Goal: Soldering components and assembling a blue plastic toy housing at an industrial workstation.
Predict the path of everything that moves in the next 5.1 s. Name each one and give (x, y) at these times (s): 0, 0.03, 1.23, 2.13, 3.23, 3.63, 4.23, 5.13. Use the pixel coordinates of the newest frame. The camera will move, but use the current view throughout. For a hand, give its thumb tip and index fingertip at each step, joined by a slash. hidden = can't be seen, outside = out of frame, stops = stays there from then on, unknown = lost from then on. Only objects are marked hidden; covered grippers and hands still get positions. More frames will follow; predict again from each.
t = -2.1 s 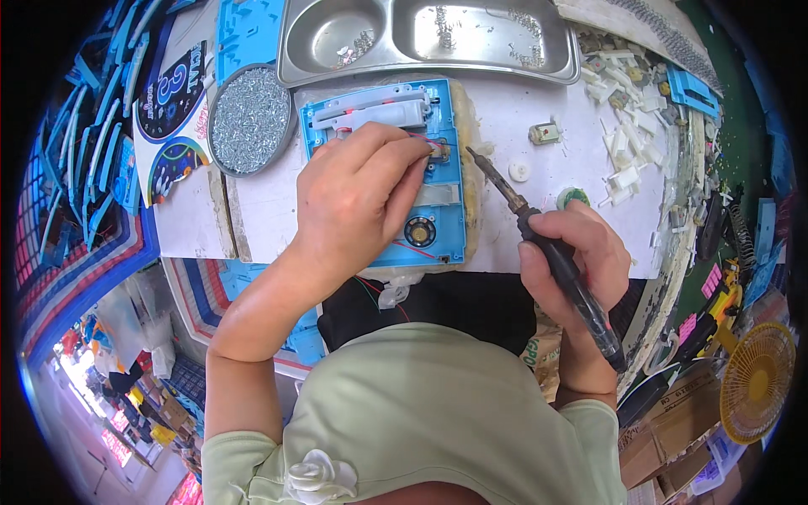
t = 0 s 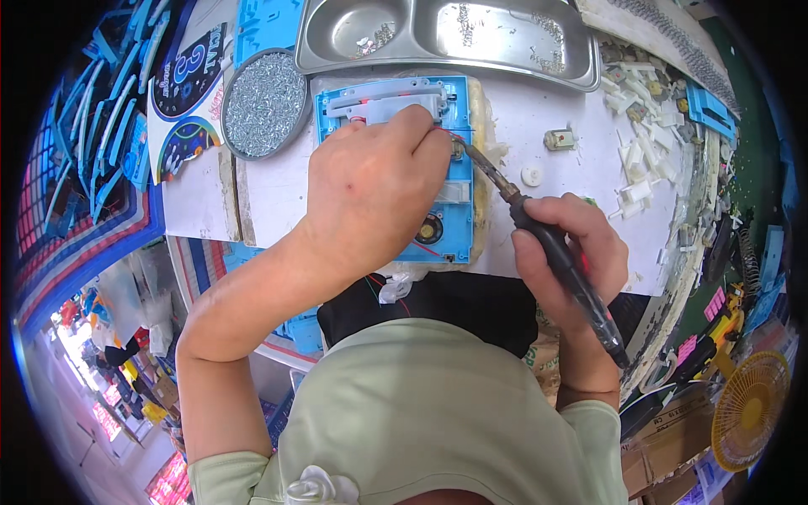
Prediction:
black soldering iron: (540, 232) (538, 231) (562, 236) (452, 99) (483, 220) (484, 216) (493, 212) (489, 207)
thin red wire: hidden hidden hidden (376, 135) (391, 130) (391, 127) (387, 136) (385, 138)
left hand: (423, 162)/(425, 158) (422, 162)/(427, 156) (425, 158)/(440, 138) (402, 136)/(406, 127) (384, 137)/(377, 133) (385, 135)/(377, 134) (390, 136)/(381, 140) (389, 132)/(379, 131)
right hand: (511, 234)/(534, 202) (507, 232)/(531, 200) (532, 232)/(558, 208) (416, 128)/(416, 54) (468, 222)/(460, 201) (470, 220)/(448, 205) (481, 217)/(466, 197) (477, 212)/(460, 190)

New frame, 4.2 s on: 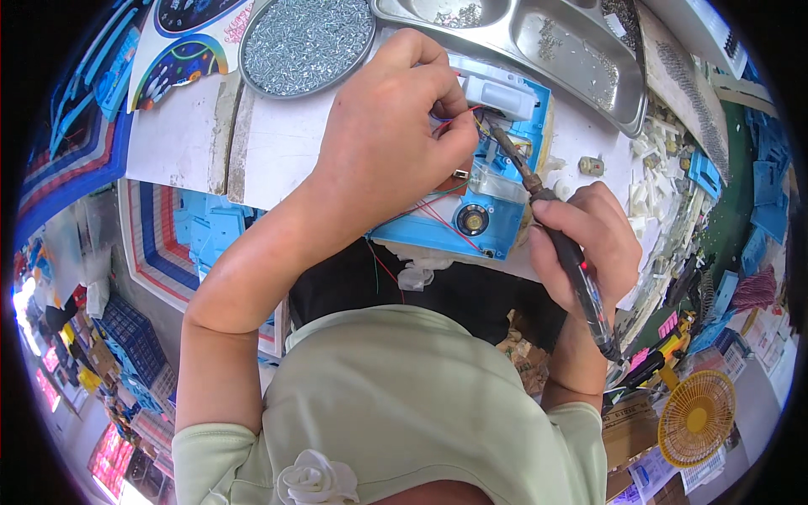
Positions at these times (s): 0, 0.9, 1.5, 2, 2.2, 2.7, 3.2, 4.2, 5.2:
black soldering iron: (553, 221) (551, 216) (564, 229) (617, 242) (576, 193) (628, 260) (562, 283) (582, 279) (565, 277)
left hand: (456, 116)/(447, 117) (459, 113)/(449, 108) (455, 114)/(449, 108) (490, 193)/(497, 183) (482, 176)/(485, 169) (461, 195)/(475, 189) (452, 199)/(469, 191) (452, 199)/(466, 190) (451, 203)/(463, 198)
right hand: (530, 221)/(542, 203) (528, 215)/(540, 196) (540, 227)/(556, 209) (583, 245)/(622, 222) (526, 205)/(574, 158) (601, 272)/(632, 242) (545, 284)/(550, 267) (568, 287)/(579, 256) (543, 276)/(553, 253)

